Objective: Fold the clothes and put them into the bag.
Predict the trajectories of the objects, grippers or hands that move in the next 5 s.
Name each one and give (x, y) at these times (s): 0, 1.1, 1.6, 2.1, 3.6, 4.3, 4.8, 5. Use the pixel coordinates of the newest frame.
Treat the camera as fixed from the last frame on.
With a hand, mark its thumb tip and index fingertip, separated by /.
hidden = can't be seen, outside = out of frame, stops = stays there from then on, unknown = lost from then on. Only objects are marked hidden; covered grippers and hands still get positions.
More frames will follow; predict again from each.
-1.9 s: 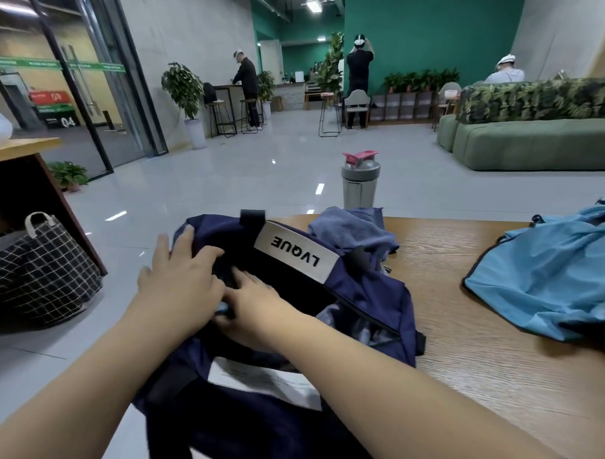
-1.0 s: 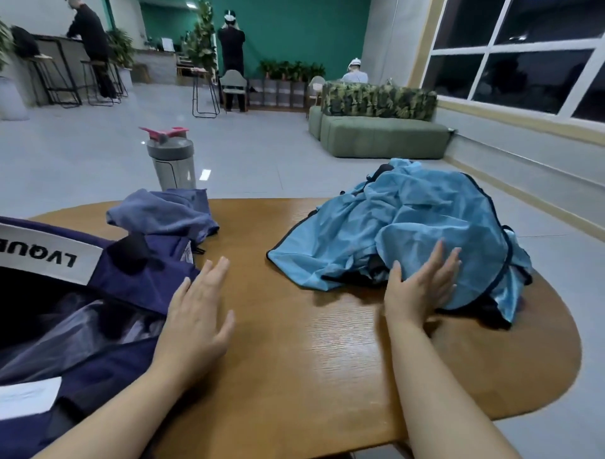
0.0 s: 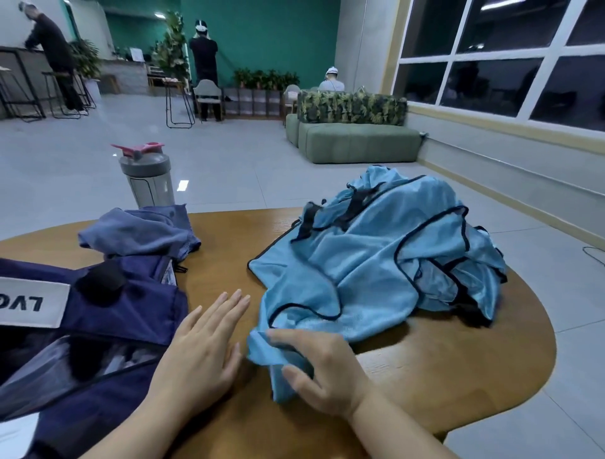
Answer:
light blue sports vest with black trim: (345, 279) (300, 328) (286, 393) (280, 399) (253, 414) (223, 409) (237, 420) (225, 407)
left hand: (237, 346)/(246, 299) (271, 338)/(238, 367) (290, 345)/(301, 324) (263, 355)/(245, 333) (213, 269)/(232, 282) (101, 312)/(113, 287) (219, 339)/(238, 335) (191, 315)/(220, 318)
right hand: (283, 354)/(268, 328) (317, 314)/(321, 335) (317, 321)/(316, 333) (291, 329)/(293, 333) (256, 322)/(249, 300) (302, 320)/(304, 323) (266, 282)/(261, 280) (245, 330)/(245, 307)

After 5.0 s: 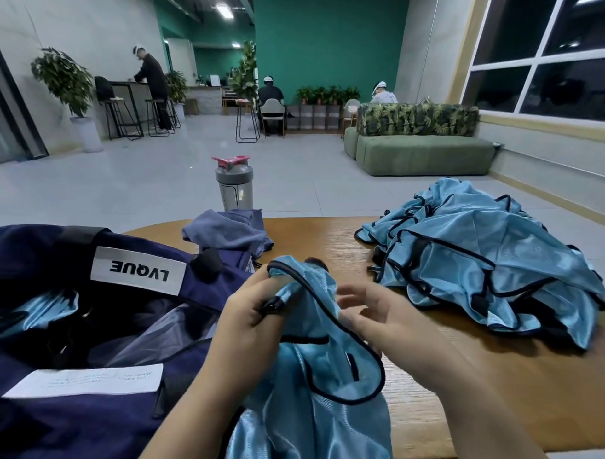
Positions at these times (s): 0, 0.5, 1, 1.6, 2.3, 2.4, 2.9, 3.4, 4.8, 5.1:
light blue sports vest with black trim: (321, 369) (324, 354) (359, 352) (350, 363) (350, 367) (351, 367) (353, 374) (353, 385) (350, 373) (342, 347)
left hand: (291, 294)/(320, 296) (278, 269)/(284, 285) (346, 281)/(372, 277) (335, 303)/(350, 304) (323, 304)/(350, 301) (328, 294)/(344, 295) (331, 305)/(357, 303) (336, 307)/(355, 302) (323, 289)/(339, 303) (319, 249)/(334, 249)
right hand: (330, 314)/(330, 295) (367, 275)/(360, 267) (377, 302)/(366, 221) (385, 300)/(380, 248) (391, 305)/(384, 241) (381, 311)/(379, 245) (382, 309)/(378, 278) (387, 291)/(390, 301) (401, 311)/(418, 311) (383, 286)/(390, 261)

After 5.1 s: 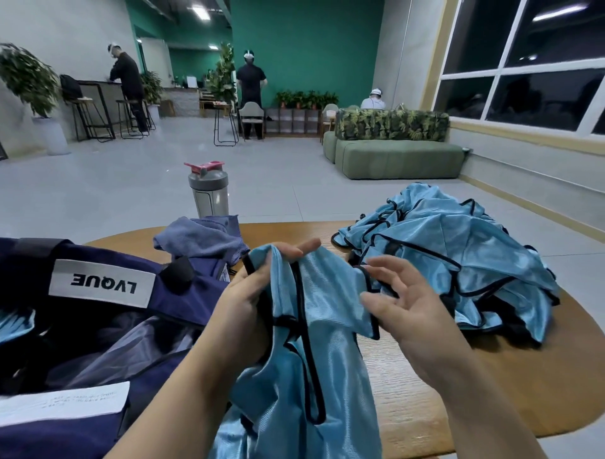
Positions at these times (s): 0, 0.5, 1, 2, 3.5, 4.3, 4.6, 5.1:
light blue sports vest with black trim: (312, 355) (317, 357) (317, 380) (320, 388) (307, 283) (303, 366) (305, 361) (307, 356)
left hand: (289, 258)/(304, 257) (288, 273)/(293, 277) (298, 300)/(311, 316) (287, 293)/(312, 276) (285, 63)/(282, 90) (315, 265)/(292, 283) (313, 275)/(287, 298) (316, 271)/(296, 300)
right hand: (353, 293)/(359, 268) (371, 317)/(364, 240) (340, 334)/(334, 275) (373, 266)/(378, 273) (367, 117)/(361, 125) (321, 257)/(299, 268) (330, 265)/(316, 267) (362, 252)/(335, 258)

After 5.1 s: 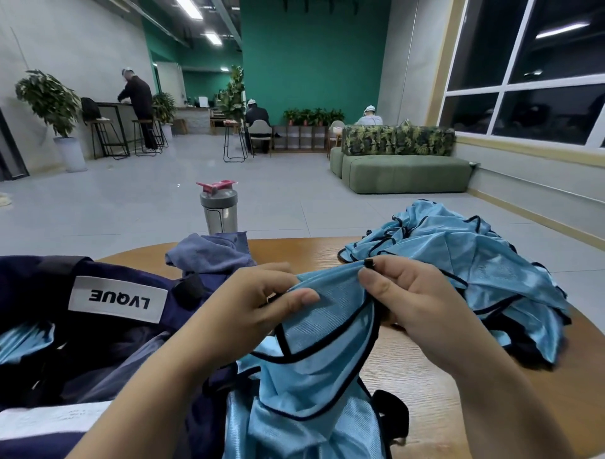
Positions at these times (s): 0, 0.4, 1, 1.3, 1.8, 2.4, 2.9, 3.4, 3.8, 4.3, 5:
light blue sports vest with black trim: (312, 374) (307, 362) (322, 345) (330, 334) (344, 151) (320, 74) (373, 81) outside (388, 87) (316, 302) (314, 314)
left hand: (321, 290)/(302, 318) (305, 281)/(282, 286) (301, 225)/(291, 238) (366, 280)/(384, 264) (320, 20)/(262, 52) outside outside unknown
right hand: (364, 273)/(339, 278) (351, 271)/(337, 261) (325, 204)/(328, 230) (356, 157)/(349, 178) outside outside outside unknown

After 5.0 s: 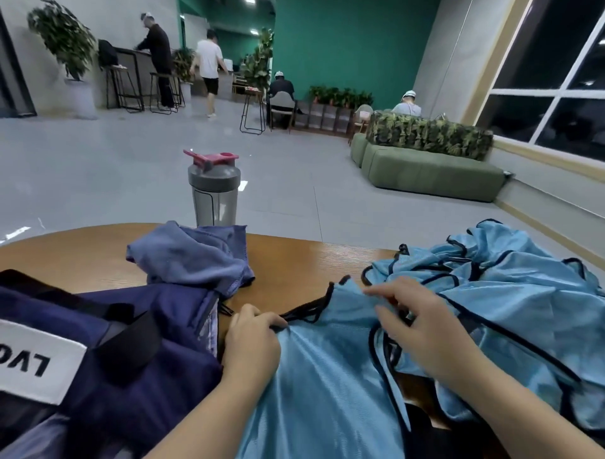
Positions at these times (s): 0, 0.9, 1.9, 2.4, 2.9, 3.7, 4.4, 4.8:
light blue sports vest with black trim: (326, 383) (321, 404) outside outside outside outside outside outside
left hand: (260, 324)/(286, 318) (266, 324)/(262, 308) outside outside outside outside (316, 398)/(315, 370) (289, 427)/(280, 407)
right hand: (371, 306)/(358, 296) (361, 355)/(381, 349) outside/(413, 449) outside outside outside (375, 412)/(364, 381) outside/(423, 440)

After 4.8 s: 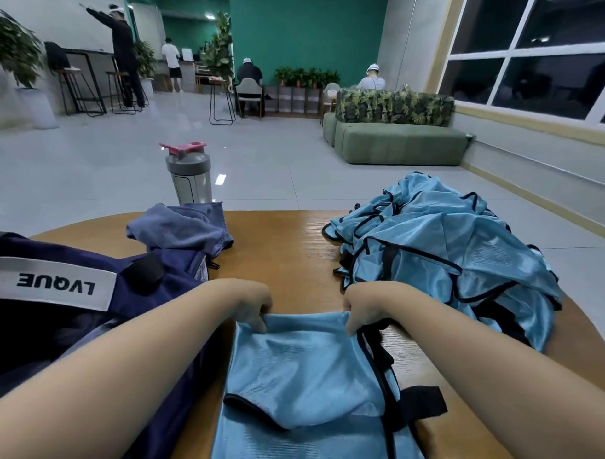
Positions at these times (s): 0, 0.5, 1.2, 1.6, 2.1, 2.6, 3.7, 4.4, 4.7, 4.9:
light blue sports vest with black trim: (307, 383) (306, 358) (313, 401) (314, 416) (307, 411) (301, 402) (304, 358) (233, 376) (100, 364) (13, 364)
navy duffel bag: (85, 326) (85, 326) (85, 326) (85, 326) (85, 326) (85, 326) (85, 326) (85, 326) (48, 382) (73, 379)
left hand: (266, 326)/(259, 318) (245, 264)/(248, 258) (331, 432)/(315, 383) (295, 407)/(287, 404) (337, 368)/(352, 352) (275, 360)/(255, 351) (261, 340)/(249, 327) (192, 339)/(210, 306) outside outside
right hand: (347, 330)/(357, 320) (358, 276)/(356, 266) (367, 435)/(354, 395) (361, 395)/(361, 395) (337, 407)/(335, 390) outside/(317, 436) (340, 342)/(356, 320) (206, 354)/(209, 338) (72, 340)/(89, 314) (16, 325)/(16, 324)

